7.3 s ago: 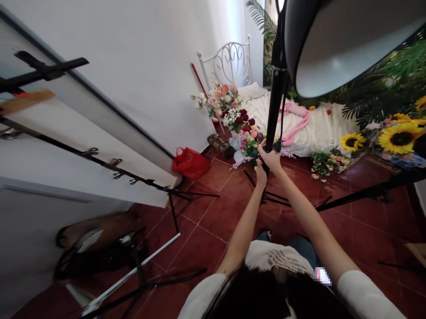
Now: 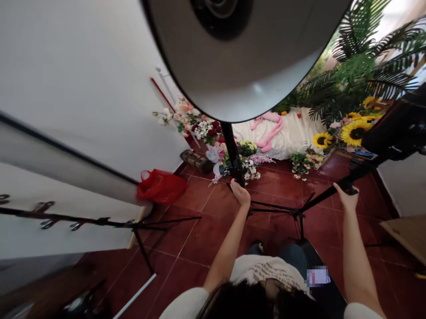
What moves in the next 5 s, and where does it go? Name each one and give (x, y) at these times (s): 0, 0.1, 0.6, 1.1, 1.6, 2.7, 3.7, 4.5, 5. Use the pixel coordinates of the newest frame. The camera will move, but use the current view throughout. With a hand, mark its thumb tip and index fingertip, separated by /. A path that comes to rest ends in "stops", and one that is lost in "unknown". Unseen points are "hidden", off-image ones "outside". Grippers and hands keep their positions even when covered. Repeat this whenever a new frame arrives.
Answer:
light stand with black cylindrical studio light: (346, 182) (347, 182) (350, 182) (361, 179) (357, 180) (363, 178) (361, 178) (368, 178) (371, 177)
left hand: (233, 184)/(233, 178) (240, 192)/(235, 186) (323, 179)/(321, 173) (359, 173)/(353, 170) (359, 175)/(354, 178) (358, 175)/(354, 178) (359, 175)/(354, 179) (361, 173)/(353, 175) (369, 167)/(359, 176)
right hand: (333, 185)/(346, 187) (335, 184)/(343, 184) (335, 184)/(339, 184) (335, 191)/(335, 190) (335, 190)/(337, 191) (354, 187)/(357, 195) (347, 192)/(348, 194) (344, 187)/(360, 178) (349, 186)/(351, 185)

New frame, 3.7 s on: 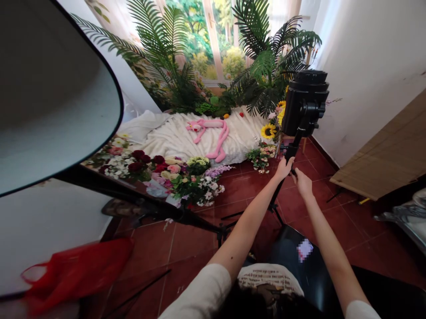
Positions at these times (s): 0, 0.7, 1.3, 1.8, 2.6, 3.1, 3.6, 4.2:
left hand: (293, 156)/(293, 160) (294, 154)/(291, 157) (296, 148)/(294, 157) (302, 133)/(300, 145) (300, 136)/(299, 148) (300, 136)/(299, 148) (297, 142)/(298, 149) (296, 151)/(294, 156)
right hand: (291, 174)/(293, 175) (286, 172)/(295, 159) (290, 169)/(292, 167) (291, 168)/(293, 179) stops

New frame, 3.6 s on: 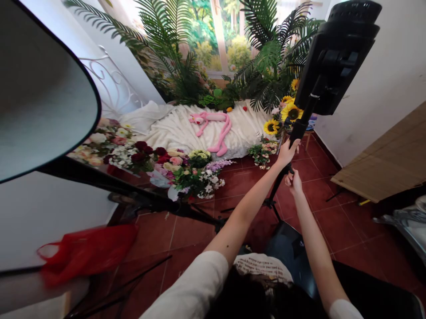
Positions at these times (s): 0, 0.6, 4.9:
light stand with large round reflector: (162, 203) (162, 203) (160, 189)
light stand with black cylindrical studio light: (286, 165) (286, 163) (278, 170)
left hand: (297, 141)/(298, 149) (295, 151)/(294, 156) (175, 205)/(179, 197)
right hand: (294, 165)/(293, 179) (293, 167)/(292, 177) (183, 191)/(180, 195)

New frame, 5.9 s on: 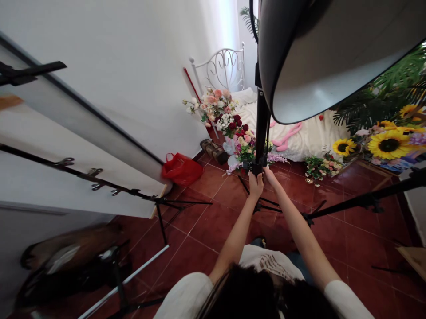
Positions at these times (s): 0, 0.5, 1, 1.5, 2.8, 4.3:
light stand with large round reflector: (260, 158) (258, 159) (257, 160) (258, 143) stops
left hand: (259, 174)/(260, 171) (261, 175)/(258, 170) (260, 173)/(256, 168) (258, 154)/(263, 150) (259, 156)/(264, 147) (262, 166)/(262, 173)
right hand: (259, 165)/(258, 171) (261, 174)/(263, 165) (254, 183)/(255, 169) (257, 183)/(256, 170) (260, 164)/(259, 164) (258, 163)/(262, 172)

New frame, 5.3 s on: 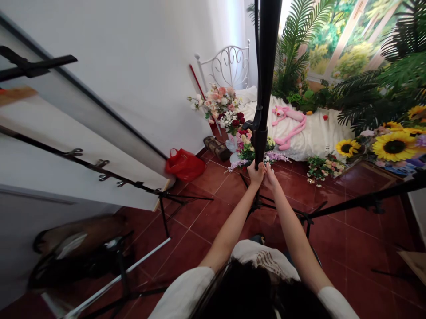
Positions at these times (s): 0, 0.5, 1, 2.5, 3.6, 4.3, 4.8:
left hand: (261, 163)/(262, 169) (262, 162)/(263, 168) (264, 161)/(261, 169) (355, 181)/(359, 179) (390, 188)/(386, 194) stops
right hand: (267, 160)/(263, 171) (264, 159)/(261, 166) (262, 160)/(261, 170) (374, 215)/(372, 212) (378, 204)/(382, 207) (371, 203)/(374, 205) (394, 210)/(395, 211)

